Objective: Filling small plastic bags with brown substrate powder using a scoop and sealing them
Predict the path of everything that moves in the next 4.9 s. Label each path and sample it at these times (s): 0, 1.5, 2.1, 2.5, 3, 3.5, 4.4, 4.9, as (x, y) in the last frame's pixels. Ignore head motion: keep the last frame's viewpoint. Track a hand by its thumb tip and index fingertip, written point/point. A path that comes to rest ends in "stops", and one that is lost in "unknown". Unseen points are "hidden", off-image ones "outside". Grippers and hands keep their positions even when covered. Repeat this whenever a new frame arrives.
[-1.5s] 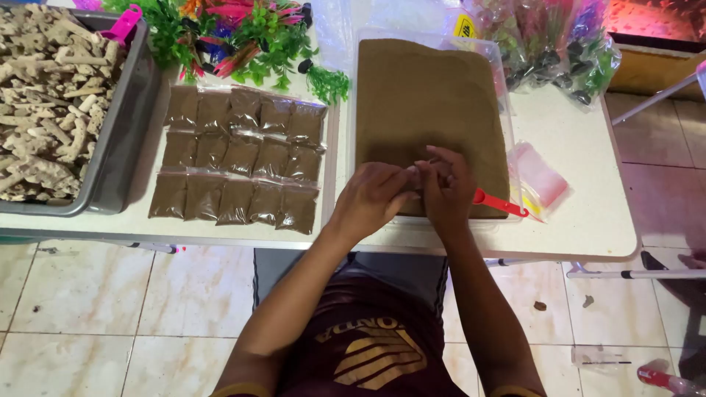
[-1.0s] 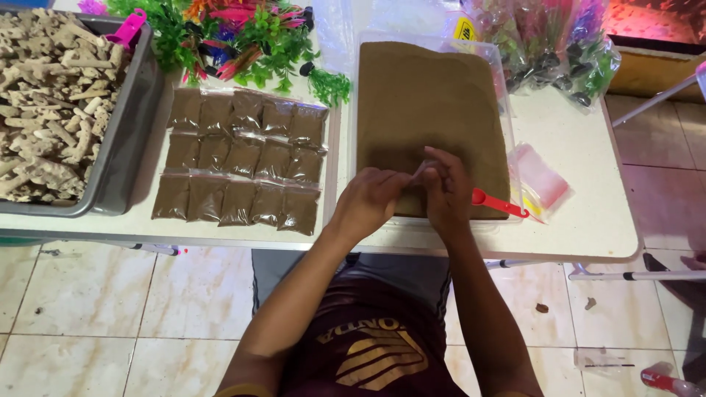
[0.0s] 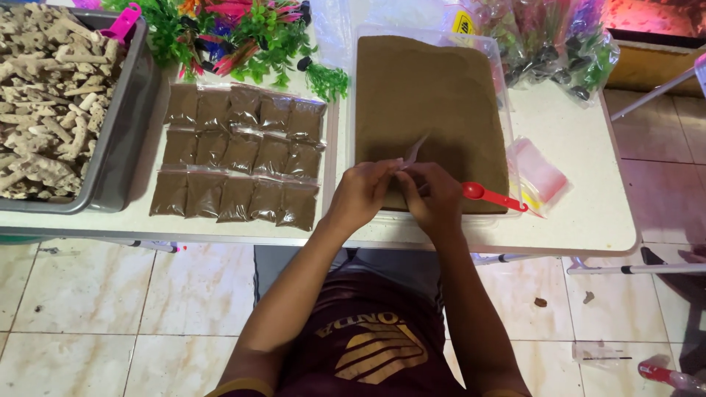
small clear zip bag: (413, 154) (379, 151) (376, 151) (376, 151) (378, 151) (392, 149) (427, 166) (423, 164)
left hand: (390, 172)/(401, 165) (399, 183)/(378, 195) (400, 183)/(377, 196) (400, 184)/(378, 196) (398, 190)/(393, 191) (406, 195)/(395, 173) (397, 182)/(404, 179) (396, 179)/(399, 181)
right hand: (398, 173)/(404, 171) (393, 183)/(396, 179) (394, 185)/(395, 179) (397, 182)/(395, 178) (399, 182)/(397, 181) (414, 177)/(410, 176) (400, 177)/(407, 176) (400, 171)/(402, 179)

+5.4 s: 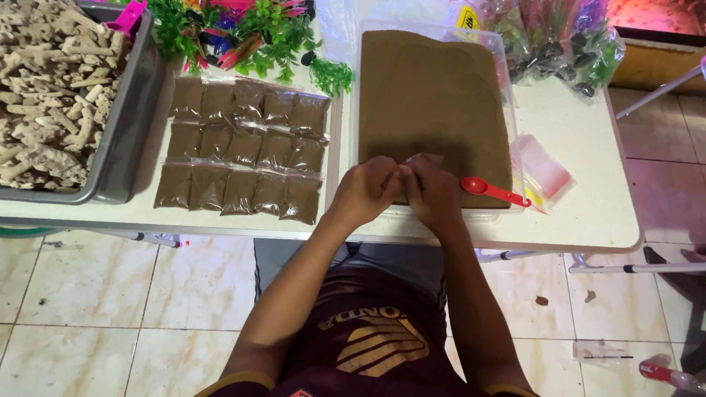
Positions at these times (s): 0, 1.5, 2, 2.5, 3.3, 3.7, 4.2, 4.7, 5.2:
small clear zip bag: (422, 162) (390, 149) (389, 151) (401, 152) (391, 165) (387, 165) (389, 171) stops
left hand: (401, 174)/(394, 181) (410, 172)/(391, 178) (408, 182)/(397, 183) (390, 161)/(378, 142) (376, 147)/(377, 149) (371, 148)/(373, 148) (378, 161)/(374, 150) (372, 156)/(365, 154) (372, 161)/(359, 149)
right hand: (401, 165)/(402, 174) (407, 170)/(396, 160) (398, 170)/(393, 151) (397, 171)/(404, 147) (392, 185)/(403, 155) (392, 185)/(401, 154) (391, 189)/(396, 159) (390, 190)/(396, 161) (388, 192)/(392, 164)

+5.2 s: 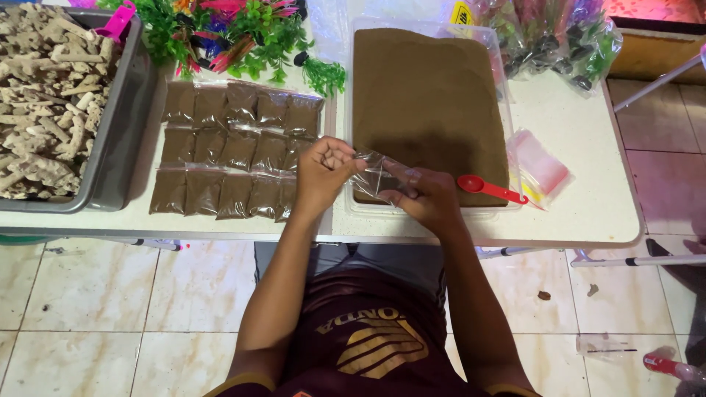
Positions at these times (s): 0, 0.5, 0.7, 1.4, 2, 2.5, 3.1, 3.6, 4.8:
small clear zip bag: (378, 174) (385, 187) (393, 191) (390, 189) (399, 182) (396, 173) stops
red plastic measuring scoop: (491, 190) (491, 190) (491, 190) (491, 190) (488, 193) (491, 192) (466, 170) (451, 169) (456, 172)
left hand: (365, 161)/(352, 150) (400, 212)/(398, 150) (396, 224)/(400, 175) (401, 218)/(406, 169) (420, 212)/(416, 161) (416, 209)/(413, 151) (418, 209)/(414, 149) (416, 209)/(411, 149) (414, 202)/(410, 153)
right hand: (383, 193)/(386, 165) (376, 202)/(404, 202) (379, 204)/(410, 205) (389, 187)/(414, 206) (494, 172)/(504, 169) (507, 199)/(524, 199) (485, 165)/(489, 166) (461, 161)/(460, 166) (497, 166)/(497, 170)

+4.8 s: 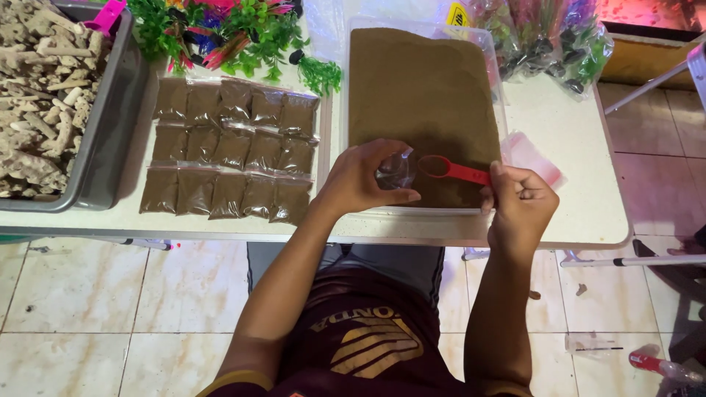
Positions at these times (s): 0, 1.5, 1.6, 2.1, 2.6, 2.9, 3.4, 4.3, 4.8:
small clear zip bag: (396, 170) (390, 173) (391, 173) (343, 146) (371, 149) (381, 159) (392, 164) (397, 168) (402, 171)
red plastic measuring scoop: (457, 171) (405, 175) (414, 176) (453, 158) (450, 161) (447, 164) (442, 167) (467, 157) (446, 171)
left hand: (414, 201)/(410, 151) (413, 198)/(408, 157) (410, 201)/(408, 158) (345, 167)/(354, 121) (371, 157)/(390, 128) (392, 175)/(396, 140) (414, 189)/(411, 148) (422, 195)/(411, 158) (423, 200)/(414, 162)
right hand: (497, 165)/(496, 169) (419, 179)/(421, 175) (435, 183)/(436, 182) (480, 157)/(483, 152) (470, 159)/(474, 155) (464, 160)/(469, 156) (456, 160)/(454, 160) (501, 156)/(500, 158) (478, 164)/(479, 167)

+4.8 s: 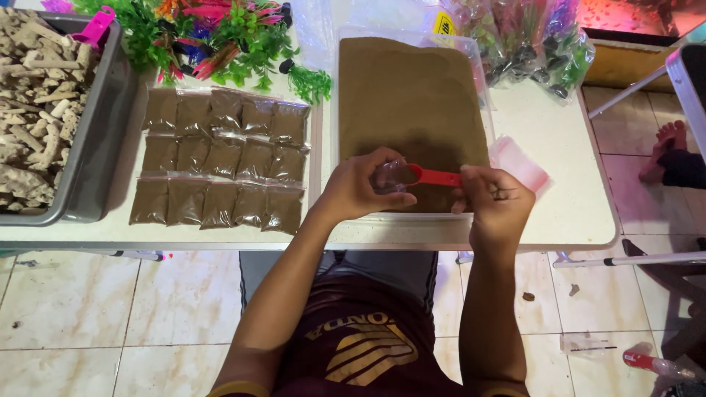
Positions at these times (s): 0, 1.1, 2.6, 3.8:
red plastic measuring scoop: (434, 176) (413, 185) (440, 167) (442, 161)
right hand: (465, 169)/(466, 172) (421, 181)/(426, 181) (436, 176)/(447, 159) (442, 171)/(453, 160)

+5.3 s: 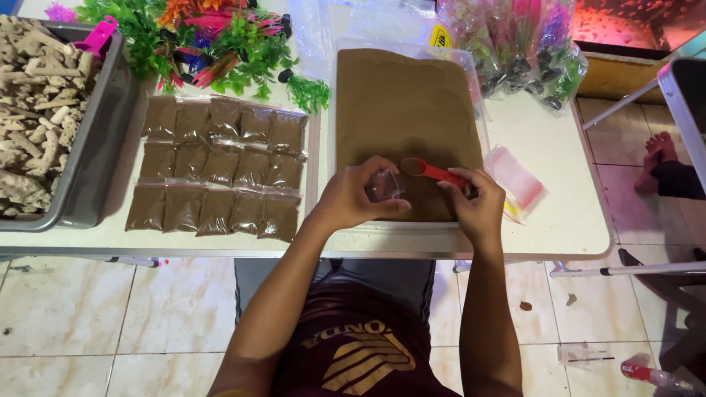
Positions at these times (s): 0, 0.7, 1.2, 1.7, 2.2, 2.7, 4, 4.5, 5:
small clear zip bag: (383, 186) (384, 185) (382, 187) (383, 187) (382, 187) (378, 182) (365, 176) (370, 176) (373, 179)
red plastic measuring scoop: (436, 173) (442, 181) (420, 193) (414, 196) (409, 192) (440, 182) (422, 188) (426, 177) (447, 173)
left hand: (407, 209)/(394, 177) (404, 210)/(394, 178) (407, 211)/(398, 177) (408, 211)/(398, 176) (409, 213)/(399, 177) (402, 204)/(394, 170) (366, 167)/(381, 160) (391, 185)/(386, 165) (396, 194)/(388, 168)
right hand: (438, 183)/(449, 171) (447, 194)/(461, 181) (422, 204)/(437, 188) (419, 204)/(427, 193) (428, 198)/(426, 199) (459, 192)/(460, 186) (421, 196)/(426, 184) (430, 188)/(440, 176) (454, 186)/(469, 173)

